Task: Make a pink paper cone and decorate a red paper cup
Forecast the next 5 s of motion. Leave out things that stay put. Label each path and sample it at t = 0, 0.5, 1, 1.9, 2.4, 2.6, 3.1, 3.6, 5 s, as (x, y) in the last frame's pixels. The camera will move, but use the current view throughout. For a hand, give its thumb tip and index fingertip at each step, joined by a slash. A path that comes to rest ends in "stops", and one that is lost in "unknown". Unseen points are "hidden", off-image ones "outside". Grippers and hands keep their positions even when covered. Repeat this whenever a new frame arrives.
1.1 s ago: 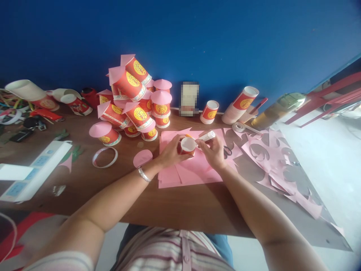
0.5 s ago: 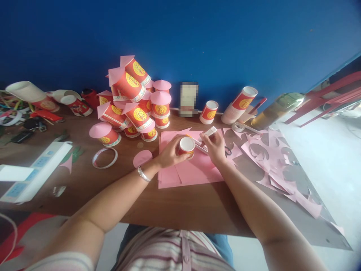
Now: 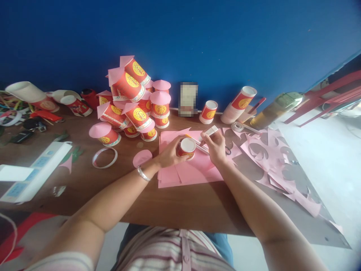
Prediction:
white glue tube: (210, 132) (206, 132) (206, 132) (204, 132) (206, 132) (205, 133) (206, 131) (209, 131) (190, 132)
left hand: (192, 156)/(191, 139) (193, 157)/(191, 140) (193, 157)/(192, 140) (193, 157)/(192, 141) (193, 158)/(192, 140) (193, 157)/(192, 140) (193, 157)/(191, 140) (190, 152)/(188, 135) (187, 133)/(182, 130)
right hand: (200, 132)/(203, 136) (194, 135)/(199, 137) (195, 135)/(199, 136) (193, 135)/(196, 135) (194, 135)/(199, 136) (193, 136)/(197, 135) (197, 133)/(203, 134) (212, 126)/(207, 131) (200, 140)/(195, 131)

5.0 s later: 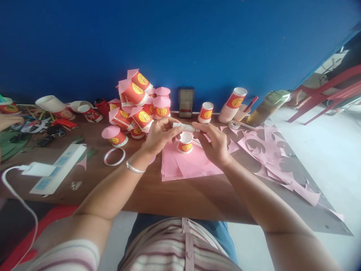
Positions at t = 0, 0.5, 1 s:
white glue tube: (187, 127) (192, 127) (187, 142)
left hand: (183, 127)/(180, 126) (187, 139)/(181, 130) (189, 145)/(183, 145)
right hand: (195, 132)/(190, 126) (199, 135)/(200, 131) (193, 147)/(195, 144)

